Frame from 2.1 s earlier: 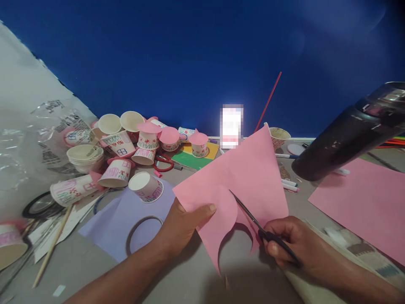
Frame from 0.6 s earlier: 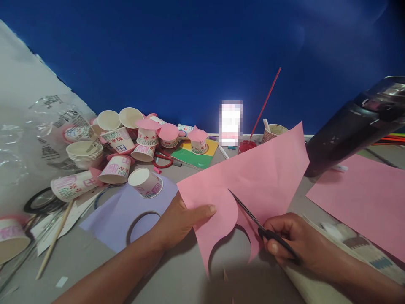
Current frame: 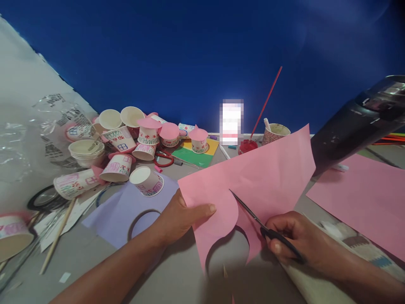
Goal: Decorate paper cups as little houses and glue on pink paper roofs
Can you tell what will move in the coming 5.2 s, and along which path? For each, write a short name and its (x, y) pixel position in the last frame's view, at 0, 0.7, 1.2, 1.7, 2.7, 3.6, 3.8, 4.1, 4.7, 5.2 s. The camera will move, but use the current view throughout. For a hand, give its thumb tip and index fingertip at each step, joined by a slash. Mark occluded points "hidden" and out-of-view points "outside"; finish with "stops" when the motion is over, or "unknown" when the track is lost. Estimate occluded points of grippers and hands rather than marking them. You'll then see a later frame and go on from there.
left hand: (219, 206)/(218, 194) (217, 205)/(219, 195) (217, 208)/(217, 195) (218, 210)/(218, 196) (216, 212)/(218, 200) stops
right hand: (260, 246)/(282, 255) (262, 248)/(278, 255) (264, 252)/(284, 257) (267, 255)/(283, 259) (265, 256)/(284, 260) (263, 253)/(282, 259) (264, 254)/(283, 260) (270, 251)/(281, 259) (272, 250)/(282, 260) (269, 256)/(281, 262)

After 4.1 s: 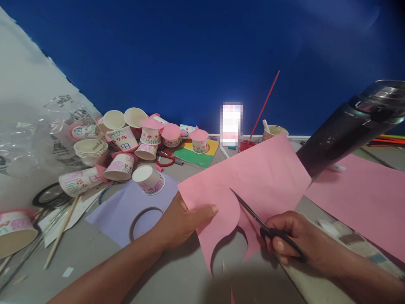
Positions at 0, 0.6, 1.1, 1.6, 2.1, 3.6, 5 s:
black scissors: (264, 228) (264, 229) (265, 231) (265, 232) (265, 231) (267, 236) (268, 242)
pink paper sheet with curved cutouts: (252, 181) (253, 181) (253, 183) (252, 183) (253, 184) (258, 193) (259, 204)
left hand: (220, 207)/(219, 200) (219, 207)/(219, 199) (219, 209)/(219, 197) (216, 209)/(218, 195) (218, 211)/(216, 199) (216, 218)/(218, 204) (216, 232)/(229, 205)
right hand: (267, 246)/(278, 255) (269, 245)/(279, 256) (266, 250)/(278, 257) (263, 253)/(278, 258) (263, 255)/(282, 257) (265, 258)/(287, 262) (272, 268)/(289, 268)

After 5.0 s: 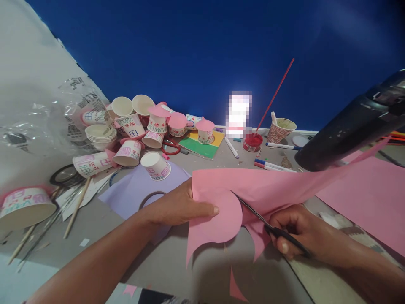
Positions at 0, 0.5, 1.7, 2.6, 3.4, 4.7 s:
black scissors: (269, 227) (269, 229) (269, 233) (272, 239) (272, 242) (272, 245)
pink paper sheet with curved cutouts: (263, 191) (265, 194) (265, 199) (268, 205) (269, 208) (267, 213)
left hand: (221, 213)/(233, 192) (220, 219)/(234, 202) (218, 227)/(232, 210) (218, 236)/(235, 218) (218, 244)/(233, 227) (219, 258)/(227, 242)
right hand: (271, 248)/(287, 251) (269, 253)/(286, 253) (268, 260)/(286, 254) (272, 259)/(288, 259) (273, 253)/(286, 271) (271, 260)/(286, 266)

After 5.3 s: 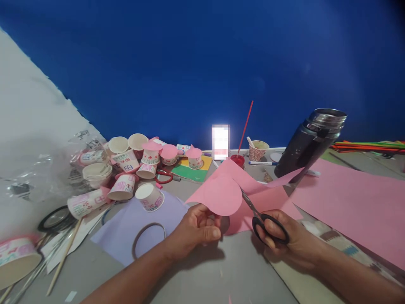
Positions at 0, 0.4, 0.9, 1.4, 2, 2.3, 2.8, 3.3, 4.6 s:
black scissors: (257, 216) (247, 224) (236, 211) (237, 216) (240, 217) (239, 217) (240, 218) (240, 218) (241, 221)
pink paper sheet with curved cutouts: (259, 195) (255, 200) (250, 187) (250, 192) (248, 194) stops
left hand: (221, 231)/(220, 218) (211, 201)/(210, 227) (203, 197)/(206, 204) (203, 200)/(202, 208) (203, 203)/(200, 208) (204, 203)/(201, 207) (204, 203)/(201, 205) (204, 204)/(201, 206) (203, 208)/(197, 211)
right hand: (263, 219)/(261, 238) (251, 228)/(253, 248) (236, 221)/(240, 234) (240, 223)/(244, 237) (246, 223)/(246, 241) (245, 224)/(246, 240) (245, 227)/(249, 241) (242, 231)/(251, 242) (239, 235)/(252, 244)

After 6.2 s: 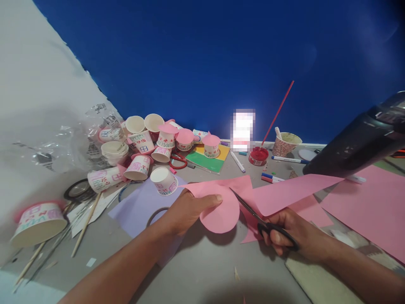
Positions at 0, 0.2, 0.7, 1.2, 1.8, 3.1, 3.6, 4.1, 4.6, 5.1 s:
left hand: (223, 196)/(223, 202) (223, 196)/(222, 201) (221, 196)/(221, 203) (221, 197)/(217, 209) (221, 199)/(219, 206) (224, 206)/(223, 207) unknown
right hand: (267, 237)/(274, 251) (267, 240)/(273, 250) (266, 239)/(274, 249) (266, 239)/(274, 247) (267, 239)/(274, 250) (265, 245)/(273, 250) (266, 246)/(277, 251) (267, 248)/(277, 252) (270, 249)/(276, 255) (271, 249)/(277, 255)

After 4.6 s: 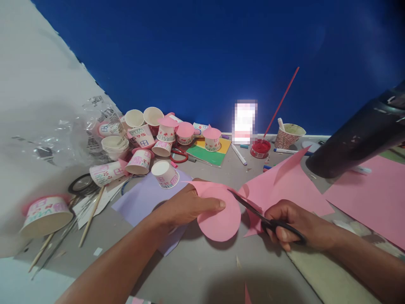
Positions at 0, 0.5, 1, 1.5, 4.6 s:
black scissors: (265, 220) (265, 221) (265, 223) (265, 224) (264, 234)
pink paper circle: (219, 215) (220, 215) (218, 219) (219, 220) (216, 243)
left hand: (225, 204)/(220, 202) (225, 205)/(220, 204) (224, 209)/(223, 201) (224, 210)/(223, 203) (223, 234)/(216, 228)
right hand: (271, 238)/(277, 244) (272, 238)/(278, 244) (271, 242)/(280, 247) (273, 243)/(280, 248) (272, 264)/(284, 258)

